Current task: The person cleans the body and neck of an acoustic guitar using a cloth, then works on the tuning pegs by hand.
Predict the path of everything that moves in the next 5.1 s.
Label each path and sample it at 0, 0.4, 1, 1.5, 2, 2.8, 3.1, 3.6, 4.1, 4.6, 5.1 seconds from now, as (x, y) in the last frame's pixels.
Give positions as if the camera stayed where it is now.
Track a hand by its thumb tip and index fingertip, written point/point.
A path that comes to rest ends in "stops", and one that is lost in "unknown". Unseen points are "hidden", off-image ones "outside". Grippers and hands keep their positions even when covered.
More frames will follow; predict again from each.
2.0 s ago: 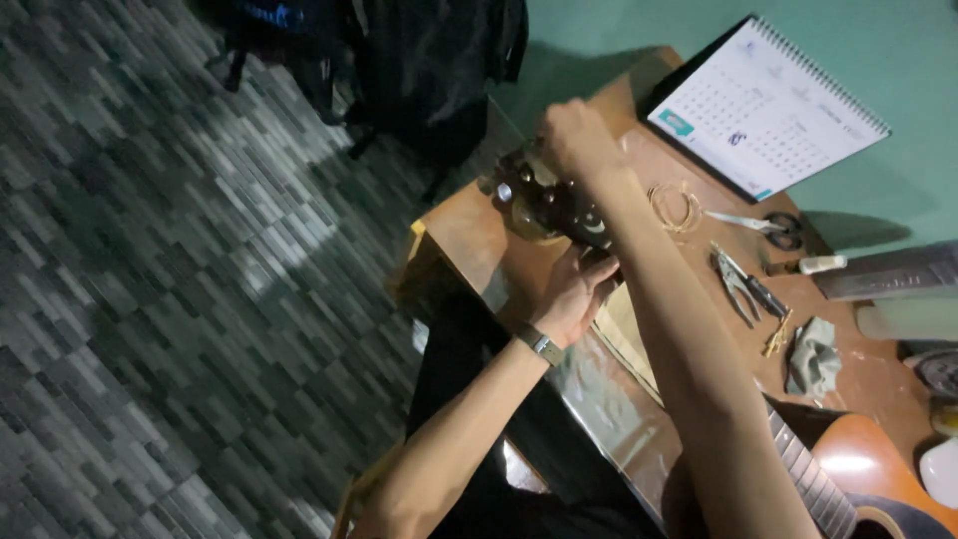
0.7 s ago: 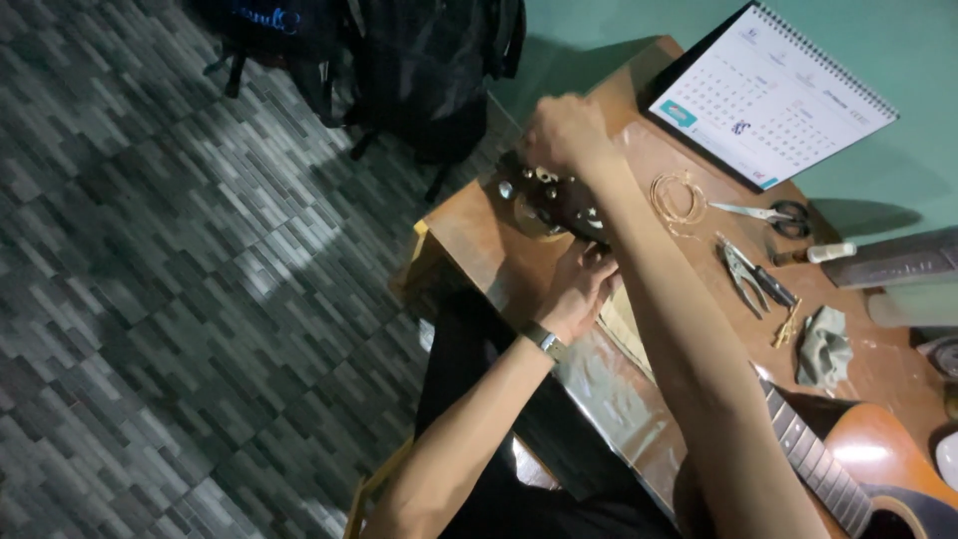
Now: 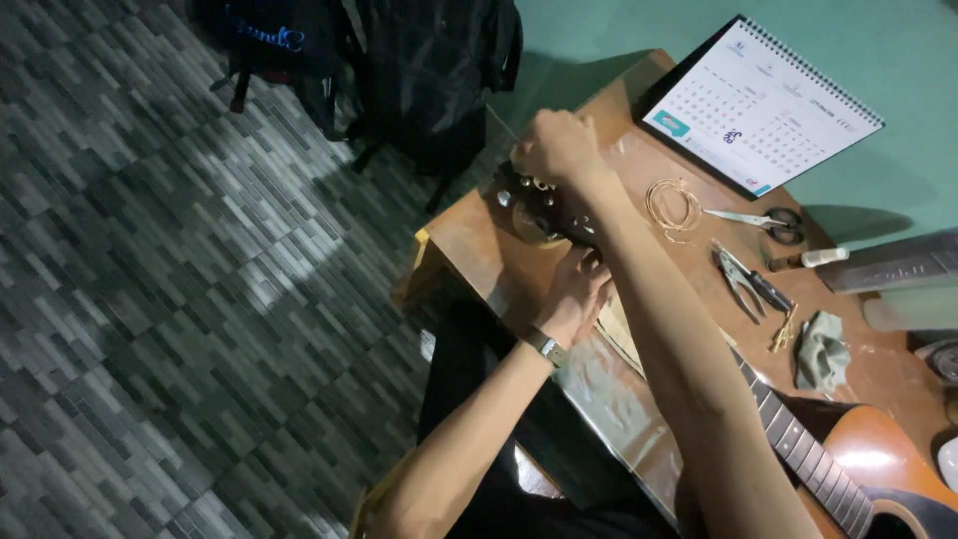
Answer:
large beige cloth: (618, 332) (618, 332) (618, 332) (618, 332) (618, 332) (618, 332) (618, 332) (618, 332) (618, 332) (651, 333) outside
small beige rag: hidden hidden (609, 184) (614, 213) (682, 281) (805, 404) outside outside outside (898, 395) (898, 395)
left hand: (617, 262)/(603, 236) (629, 256)/(613, 228) (613, 250)/(606, 245) (592, 214)/(621, 220) (567, 209)/(581, 212) (756, 352)/(750, 309) (769, 450)/(789, 387) outside (736, 441)/(726, 436) (629, 326)/(611, 310) (705, 392)/(702, 374)
right hand: (530, 146)/(536, 147) (515, 160)/(509, 154) (607, 196)/(604, 180) (619, 212)/(611, 202) (617, 241)/(623, 236) (806, 455)/(825, 425) outside outside outside (902, 499)/(928, 465) outside

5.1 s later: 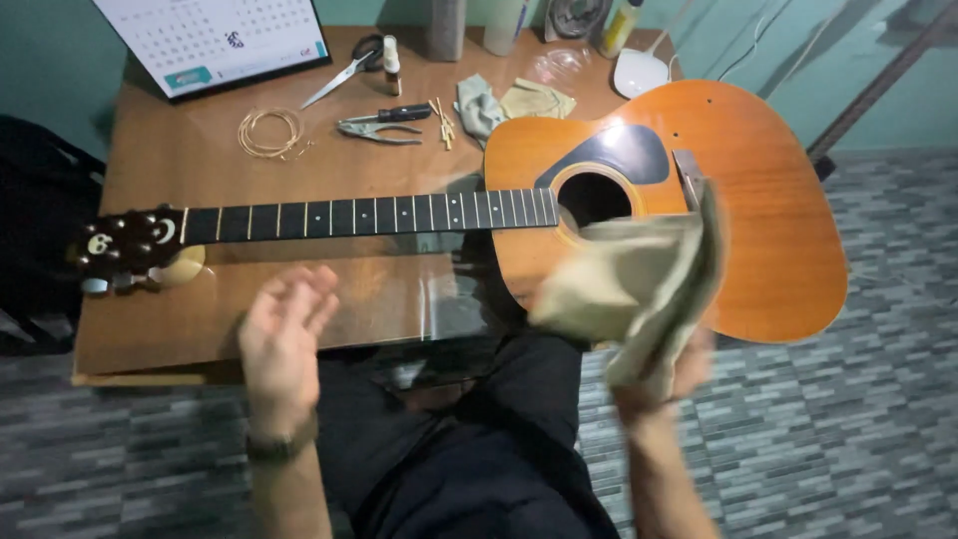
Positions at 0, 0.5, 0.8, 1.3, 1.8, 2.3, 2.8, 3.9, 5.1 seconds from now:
large beige cloth: (641, 287) (569, 222) (447, 212) (280, 207) (382, 219) (550, 216) (527, 211) (659, 136) (666, 281)
left hand: (298, 288)/(302, 273) (185, 228)/(233, 201) (164, 232)/(222, 192) (151, 243)/(197, 230) (184, 240)/(214, 228) (238, 226)/(222, 219) (321, 228)/(268, 197) (331, 235)/(261, 193) (324, 232)/(256, 207)
right hand: (663, 342)/(671, 302) (485, 251)/(517, 186) (365, 247)/(373, 188) (194, 258)/(181, 211) (332, 247)/(320, 196) (515, 223)/(536, 175) (488, 243)/(500, 190) (635, 130)/(659, 117) (640, 290)/(672, 240)

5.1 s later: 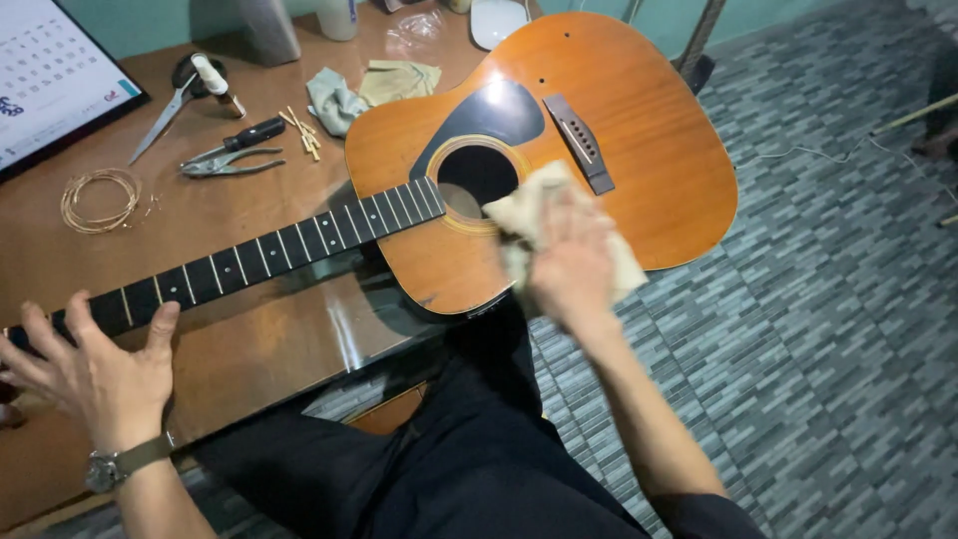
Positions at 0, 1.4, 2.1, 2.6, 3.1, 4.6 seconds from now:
large beige cloth: (560, 234) (673, 205) (602, 71) (763, 192) hidden (525, 246)
left hand: (174, 304)/(82, 301) (177, 312)/(86, 300) (183, 308)/(84, 296) (189, 306)/(91, 303) (219, 282)/(135, 270) (357, 246)/(343, 203)
right hand: (536, 251)/(550, 193) (638, 184)/(664, 139) (579, 82)/(567, 51) (738, 204)/(741, 207) unknown

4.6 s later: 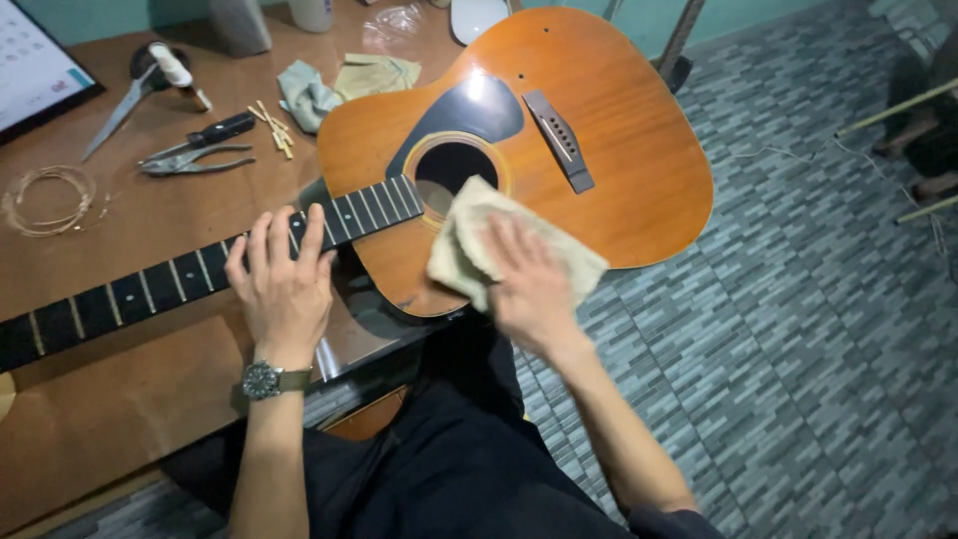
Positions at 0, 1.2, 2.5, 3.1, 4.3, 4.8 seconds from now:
large beige cloth: (506, 252) (730, 226) (457, 88) (366, 136) (390, 180) (406, 179)
left hand: (334, 253)/(319, 209) (336, 250)/(324, 209) (333, 250)/(317, 211) (338, 253)/(319, 213) (340, 251)/(284, 202) (342, 251)/(286, 204)
right hand: (498, 280)/(488, 227) (729, 241)/(710, 233) (405, 111)/(406, 100) (350, 199)/(298, 191) (350, 236)/(327, 199) (370, 225)/(340, 189)

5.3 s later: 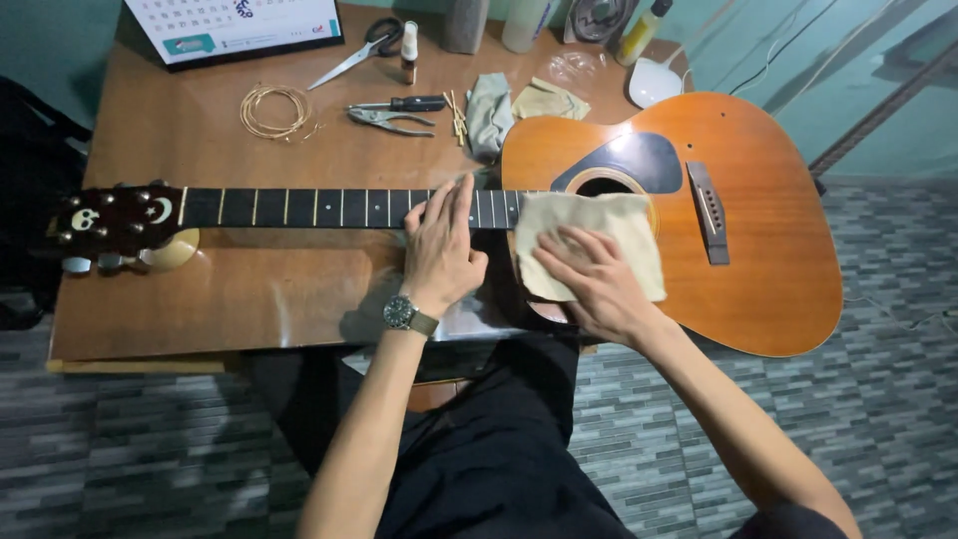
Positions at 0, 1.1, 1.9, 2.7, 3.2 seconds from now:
large beige cloth: (587, 246) (712, 295) (673, 240) (628, 179) (661, 176)
left hand: (475, 249)/(470, 175) (503, 231)/(468, 172) (512, 242)/(475, 179) (514, 244)/(479, 180) (504, 233)/(473, 180)
right hand: (562, 296)/(532, 248) (645, 297)/(661, 269) (628, 201)/(654, 170) (591, 136)/(596, 121) (620, 129)/(643, 107)

